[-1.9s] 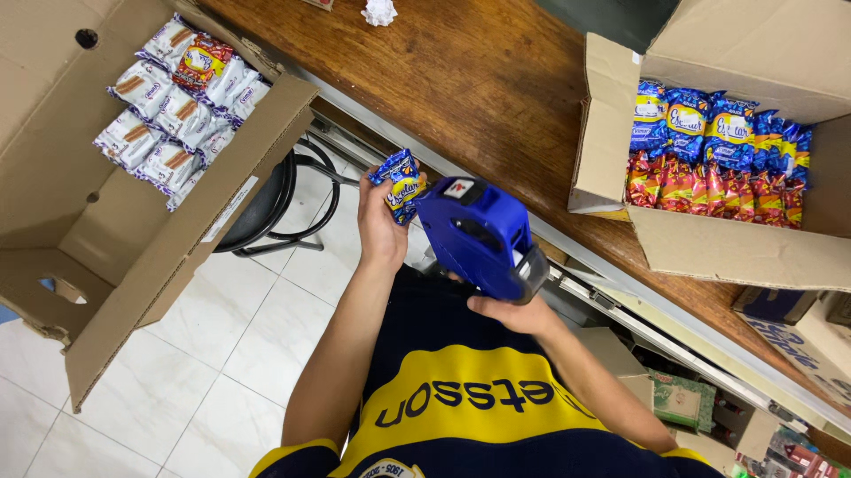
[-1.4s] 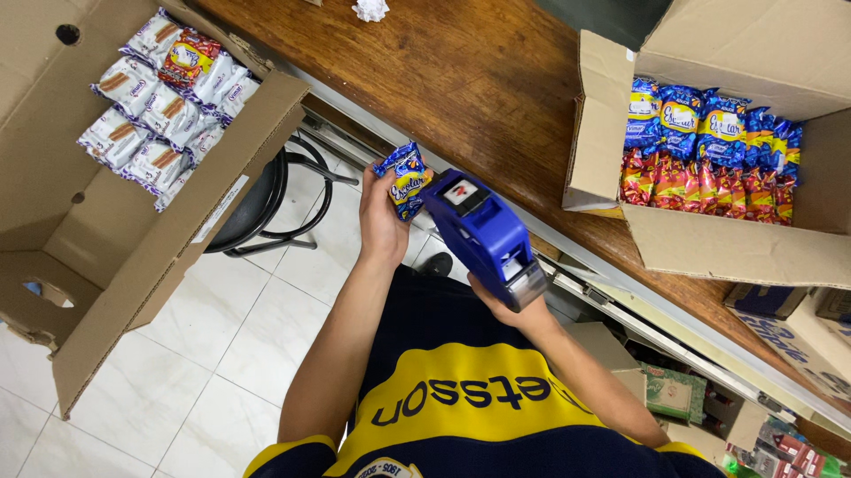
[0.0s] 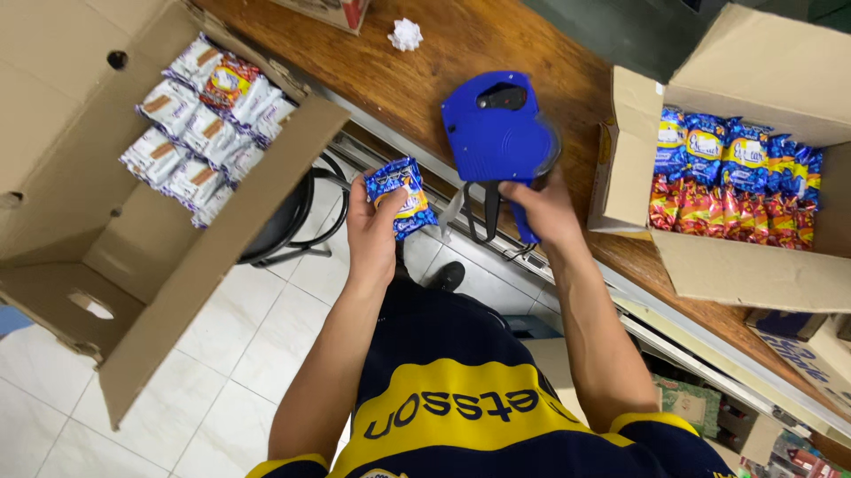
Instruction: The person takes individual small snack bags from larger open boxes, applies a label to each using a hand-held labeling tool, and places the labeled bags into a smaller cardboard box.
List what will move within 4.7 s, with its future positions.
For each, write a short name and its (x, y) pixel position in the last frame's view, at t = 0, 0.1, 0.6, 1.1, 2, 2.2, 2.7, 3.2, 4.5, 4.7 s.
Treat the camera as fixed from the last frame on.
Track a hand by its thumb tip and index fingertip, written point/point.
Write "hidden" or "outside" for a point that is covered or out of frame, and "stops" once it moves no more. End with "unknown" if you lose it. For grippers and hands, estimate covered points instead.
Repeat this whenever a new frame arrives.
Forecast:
blue price label gun: (500, 135) (499, 112) (500, 65) stops
blue and yellow snack bag: (402, 198) (394, 189) (369, 151) (441, 165) (812, 164) (774, 158) (789, 153) (795, 163) stops
left hand: (403, 190)/(380, 172) (395, 183)/(374, 164) (369, 147)/(347, 108) (444, 168)/(445, 132) (731, 211)/(734, 192) (741, 202)/(741, 180) (728, 195)/(739, 176) (683, 182)/(699, 161) outside outside
right hand: (502, 180)/(529, 160) (495, 159)/(534, 131) (492, 114)/(571, 87) (446, 192)/(472, 146) (841, 163)/(840, 162) (801, 157)/(804, 147) (795, 168)/(811, 143) outside outside outside

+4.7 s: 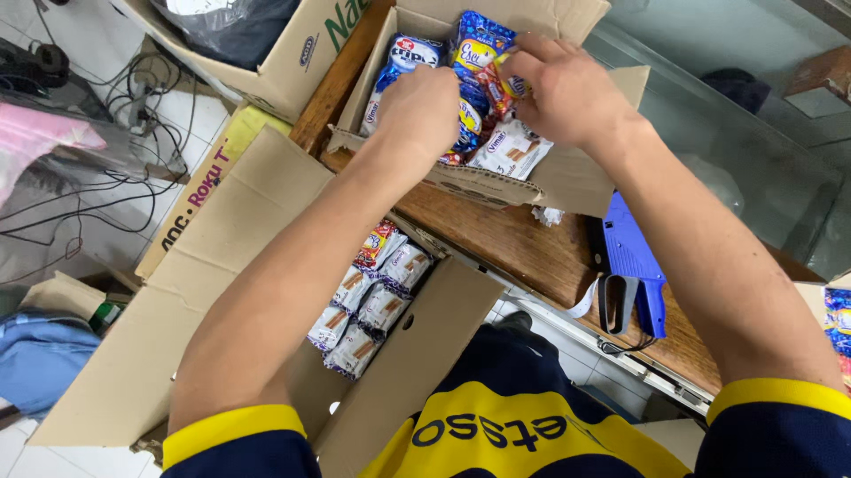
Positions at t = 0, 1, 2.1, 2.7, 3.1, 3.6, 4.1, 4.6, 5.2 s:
blue and yellow snack bag: (467, 119) (594, 267) (718, 409) (693, 436) (694, 440) (691, 448) (698, 447) (666, 419) (582, 410)
red and yellow snack bag: (504, 84) (578, 100) hidden hidden hidden hidden hidden hidden hidden
left hand: (437, 119)/(443, 109) (619, 290)/(606, 260) (720, 415)/(710, 445) (680, 443)/(681, 477) (689, 457)/outside (693, 468)/outside outside/(686, 434) (687, 447)/(667, 411) (574, 402)/(573, 433)
right hand: (529, 104)/(506, 76) (619, 297)/(654, 263) (779, 448)/(789, 445) (757, 462)/(754, 455) outside (739, 471)/(746, 469) outside (720, 452)/(721, 438) (617, 432)/(622, 430)

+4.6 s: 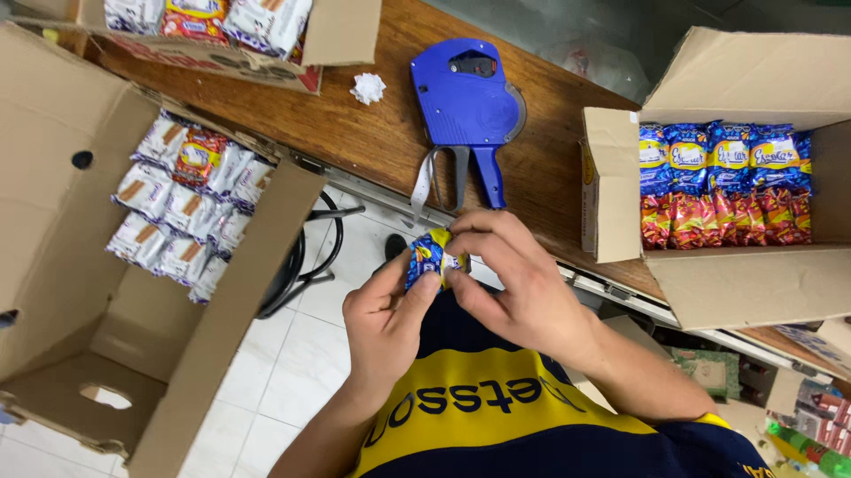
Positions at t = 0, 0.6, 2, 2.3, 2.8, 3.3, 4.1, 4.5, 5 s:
blue and yellow snack bag: (432, 259) (333, 263) (305, 261) (311, 270) (338, 282) (324, 252) (333, 242) (326, 242) (325, 235)
left hand: (438, 277)/(427, 248) (318, 251)/(328, 286) (283, 248)/(298, 287) (291, 251)/(306, 280) (323, 247)/(324, 251) (326, 273)/(316, 267) (317, 268)/(315, 278) (317, 272)/(319, 291) (327, 264)/(321, 251)
right hand: (450, 269)/(447, 253) (343, 267)/(340, 261) (306, 267)/(317, 256) (320, 265)/(307, 238) (359, 271)/(354, 270) (354, 256)/(367, 267) (350, 272)/(373, 277) (347, 260)/(368, 274) (360, 248)/(374, 262)

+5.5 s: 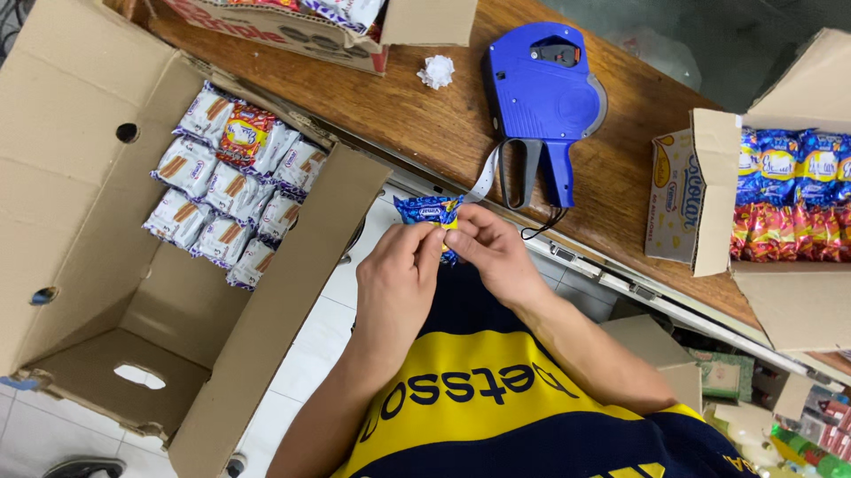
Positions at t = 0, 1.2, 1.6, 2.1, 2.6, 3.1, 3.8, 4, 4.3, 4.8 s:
blue price label gun: (545, 90) (545, 90) (545, 90) (545, 90) (545, 90) (545, 90) (545, 111) (572, 139) (588, 206) (528, 244)
blue and yellow snack bag: (433, 223) (448, 224) (484, 231) (487, 225) (477, 227) (468, 227) (416, 204) (415, 192) (423, 174) (445, 162)
left hand: (442, 231)/(433, 227) (411, 188)/(417, 184) (440, 80)/(442, 71) (421, 84)/(419, 86) (479, 203)/(473, 168) (456, 235)/(460, 200) (426, 204)/(419, 181) (416, 180)/(414, 167) (421, 162)/(420, 144) (448, 147)/(439, 130)
right hand: (445, 234)/(442, 220) (466, 219)/(461, 209) (502, 233)/(498, 219) (507, 227)/(505, 210) (495, 220)/(514, 175) (487, 220)/(499, 183) (536, 196)/(556, 184) (544, 225)/(553, 212) (519, 267)/(514, 234) (506, 297)/(513, 276)

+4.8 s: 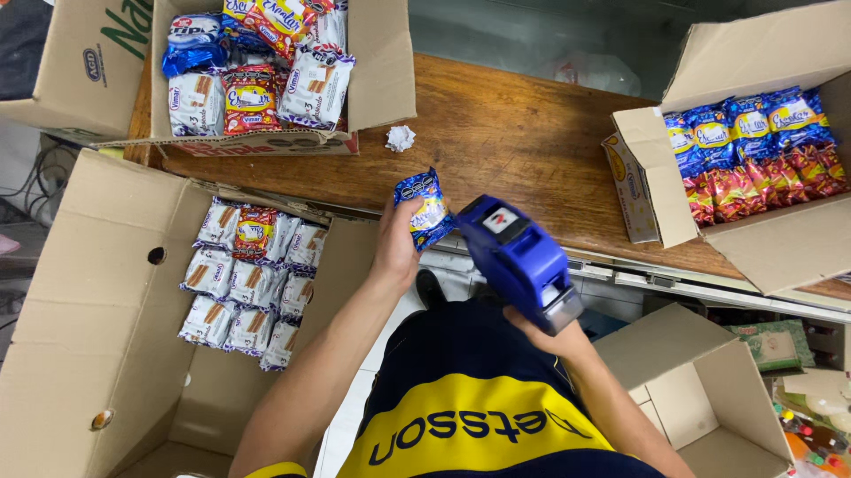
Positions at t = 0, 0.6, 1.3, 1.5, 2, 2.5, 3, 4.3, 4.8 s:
blue price label gun: (519, 260) (486, 257) (506, 168) (511, 149) (504, 147) stops
blue and yellow snack bag: (424, 208) (427, 198) (423, 212) (435, 217) (581, 257) outside (840, 107) hidden hidden
left hand: (422, 195)/(413, 184) (421, 187)/(428, 183) (435, 205)/(420, 196) (452, 213)/(435, 198) (591, 277)/(572, 241) outside (789, 155)/(812, 119) (703, 218)/(690, 215) (208, 15)/(212, 7)
right hand: (515, 314)/(515, 293) (489, 310)/(496, 278) (512, 202)/(553, 166) (513, 195)/(568, 157) (622, 284)/(602, 253) outside outside (815, 116)/(802, 83) (504, 73)/(481, 54)

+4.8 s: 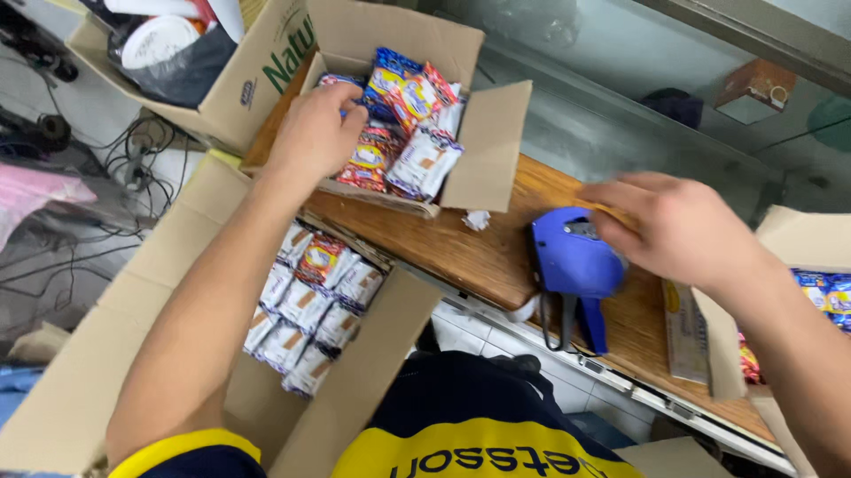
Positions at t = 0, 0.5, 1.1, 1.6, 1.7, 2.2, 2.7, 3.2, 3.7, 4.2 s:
blue price label gun: (576, 255) (576, 255) (576, 255) (576, 255) (572, 252) (596, 272) (600, 329) (592, 375) (585, 363) (555, 370)
red and yellow snack bag: (419, 98) (413, 98) (418, 99) (477, 214) (484, 235) (510, 305) (493, 318) (505, 324) (523, 331) (498, 328)
left hand: (362, 104)/(363, 94) (386, 110)/(377, 86) (403, 99)/(401, 84) (461, 211)/(458, 197) (469, 234)/(463, 215) (505, 313)/(489, 288) (490, 321)/(471, 302) (501, 325)/(487, 307) (521, 332)/(507, 312) (485, 342)/(483, 330)
right hand: (598, 219)/(582, 197) (432, 107)/(431, 83) (442, 76)/(436, 72) (559, 263)/(575, 257) (557, 302)/(591, 284) (606, 335)/(675, 280) (577, 401)/(576, 383) (583, 448)/(576, 417) (584, 419)/(583, 401) (580, 435)/(582, 407)

